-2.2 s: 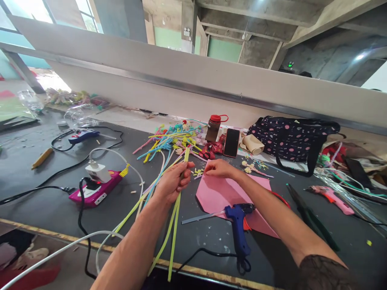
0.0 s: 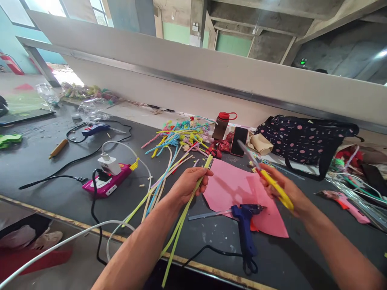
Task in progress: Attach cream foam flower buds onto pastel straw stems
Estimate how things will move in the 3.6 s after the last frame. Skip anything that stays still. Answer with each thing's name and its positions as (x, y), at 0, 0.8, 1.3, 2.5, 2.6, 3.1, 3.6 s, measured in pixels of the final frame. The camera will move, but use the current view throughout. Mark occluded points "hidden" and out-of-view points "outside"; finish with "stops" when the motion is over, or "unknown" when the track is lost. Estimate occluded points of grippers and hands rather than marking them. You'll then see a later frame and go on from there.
bunch of light green straws: (189, 204) (188, 198) (188, 198) (191, 202) (190, 203) (191, 205) (191, 196)
scissors with red and yellow handles: hidden (298, 168) (320, 159) (231, 179) (227, 179) (219, 179) (234, 180)

